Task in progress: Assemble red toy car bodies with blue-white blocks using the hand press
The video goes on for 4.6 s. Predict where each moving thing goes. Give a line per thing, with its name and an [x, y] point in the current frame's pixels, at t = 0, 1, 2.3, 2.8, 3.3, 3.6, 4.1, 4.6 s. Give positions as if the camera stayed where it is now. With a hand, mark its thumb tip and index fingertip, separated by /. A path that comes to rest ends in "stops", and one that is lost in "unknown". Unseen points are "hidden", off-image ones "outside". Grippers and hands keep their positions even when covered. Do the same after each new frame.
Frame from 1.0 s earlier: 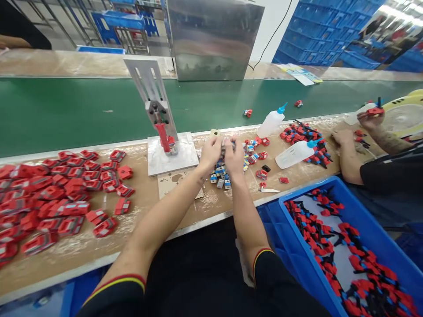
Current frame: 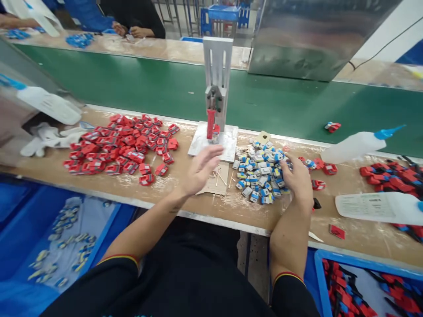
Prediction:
assembled red toy car with blue-white block: [216, 131] [201, 125] [253, 167] [248, 119] [243, 117] [237, 114] stops
red hand press lever: [211, 123] hidden [215, 35] [215, 35] [215, 35] [215, 35] [215, 35] hidden
red toy car body: [162, 169] [162, 169] [162, 169] [162, 169] [162, 170] [166, 158] [195, 150] [192, 152]
left hand: [218, 157]/[222, 150] [203, 131]/[205, 127] [198, 170]/[184, 139] [157, 168]/[163, 165] [163, 171]/[167, 168] [168, 164]/[170, 152] [192, 149]/[197, 147] [196, 156]/[193, 149]

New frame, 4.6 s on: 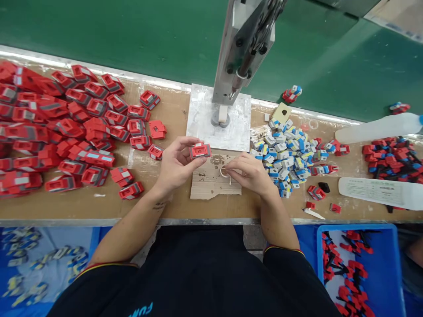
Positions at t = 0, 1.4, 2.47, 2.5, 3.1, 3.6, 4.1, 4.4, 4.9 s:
red toy car body: [200, 151] [216, 170] [211, 167] [211, 167] [209, 161] [214, 167] [212, 167] stops
thin wooden glue stick: [228, 171] [227, 167] [243, 166] [244, 167] [238, 169] [225, 172] [226, 172] stops
left hand: [208, 159]/[197, 142] [222, 180]/[220, 164] [217, 175]/[215, 161] [217, 175]/[215, 161] [216, 170]/[212, 157] [219, 175]/[218, 163] [217, 174]/[218, 164] [216, 172]/[218, 163] [215, 174]/[213, 159]
right hand: [226, 169]/[222, 173] [234, 167]/[240, 172] [249, 167]/[255, 172] [247, 166]/[253, 172] [239, 169]/[245, 174] [228, 172]/[235, 177] [230, 172]/[237, 178] [229, 172]/[236, 178] [228, 175]/[227, 176]

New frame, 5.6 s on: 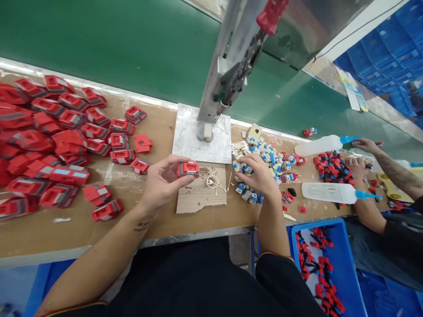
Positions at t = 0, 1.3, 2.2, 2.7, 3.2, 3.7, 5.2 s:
red hand press lever: [272, 13] [272, 13] [272, 13] [272, 13] [272, 13] outside [247, 127]
red toy car body: [188, 169] [198, 167] [196, 177] [197, 180] [200, 160] [201, 117] [210, 122]
blue-white block: [243, 167] [202, 181] [199, 192] [202, 192] [202, 172] [200, 129] [209, 132]
left hand: [196, 176]/[190, 161] [201, 199]/[197, 170] [200, 202]/[195, 169] [215, 204]/[200, 167] [211, 185]/[206, 155] [203, 135]/[202, 112] [212, 134]/[212, 120]
right hand: [235, 170]/[232, 163] [204, 183]/[200, 178] [200, 196]/[196, 166] [201, 196]/[199, 173] [215, 182]/[230, 151] outside [234, 127]/[240, 113]

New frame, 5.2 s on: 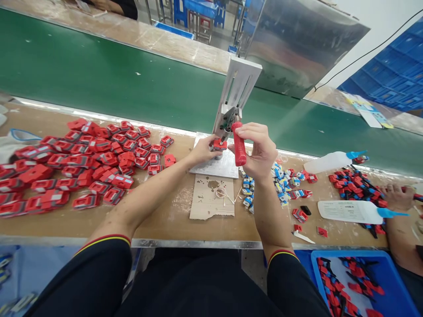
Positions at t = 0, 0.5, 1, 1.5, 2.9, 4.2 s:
red hand press lever: [239, 144] [236, 148] [236, 148] [232, 151] [225, 144] [225, 144]
thin wooden glue stick: hidden hidden hidden hidden [223, 195] [224, 180]
red toy car body: [170, 160] [170, 160] [170, 160] [170, 160] [194, 166] [206, 185]
left hand: [221, 153]/[221, 142] [221, 153]/[221, 140] [221, 154]/[222, 141] [221, 155]/[223, 143] [195, 166]/[197, 157] [211, 191]/[207, 178]
right hand: [230, 144]/[232, 136] [243, 151]/[240, 133] [232, 155]/[228, 136] [218, 161]/[217, 152] [219, 189]/[216, 191] [232, 178]/[237, 180]

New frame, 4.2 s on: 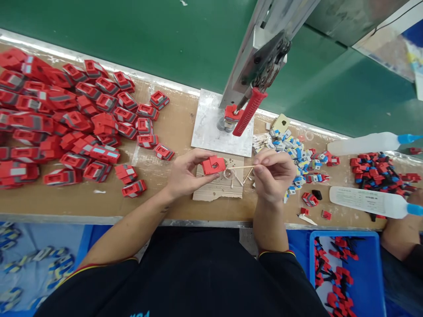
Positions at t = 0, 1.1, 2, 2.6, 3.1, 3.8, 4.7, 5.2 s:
thin wooden glue stick: [243, 166] [235, 167] [226, 166] [231, 167] [242, 172] [239, 170] [228, 169] [230, 167]
left hand: [221, 175]/[216, 157] [225, 180]/[218, 161] [225, 184]/[215, 166] [222, 178]/[214, 165] [218, 172]/[212, 161] [221, 172]/[218, 158] [221, 173]/[220, 160] [219, 170]/[217, 158]
right hand: [256, 166]/[261, 169] [246, 166]/[250, 168] [234, 166]/[239, 171] [237, 168]/[242, 173] [245, 170]/[249, 176] [247, 169]/[251, 174] [233, 169]/[238, 174] [236, 168]/[239, 173]

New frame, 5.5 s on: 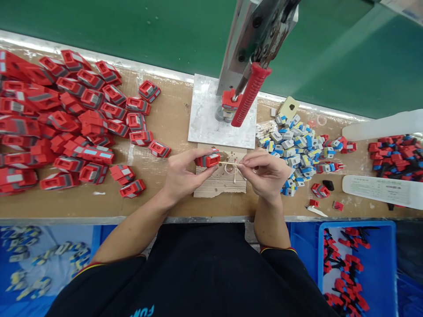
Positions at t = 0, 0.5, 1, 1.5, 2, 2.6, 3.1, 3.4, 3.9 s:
thin wooden glue stick: [231, 164] [236, 174] hidden hidden hidden hidden hidden hidden hidden
red toy car body: [208, 160] [202, 150] [199, 147] [202, 150] [209, 156] [214, 157] [210, 163] [216, 183] [216, 191]
blue-white block: hidden hidden hidden [277, 151] [248, 170] [221, 165] [214, 179] [219, 201] [217, 212]
left hand: [217, 164]/[216, 152] [211, 158]/[203, 142] [210, 156]/[200, 139] [211, 159]/[205, 142] [215, 166]/[213, 148] [216, 176]/[220, 148] [214, 188]/[214, 157] [216, 216]/[219, 167] [215, 230]/[211, 179]
right hand: [241, 163]/[245, 169] [243, 173]/[240, 170] [263, 145]/[264, 137] [265, 152]/[267, 142] [244, 174]/[246, 164] [221, 169]/[221, 161] [212, 187]/[221, 167] [218, 213]/[216, 169] [211, 225]/[220, 173]

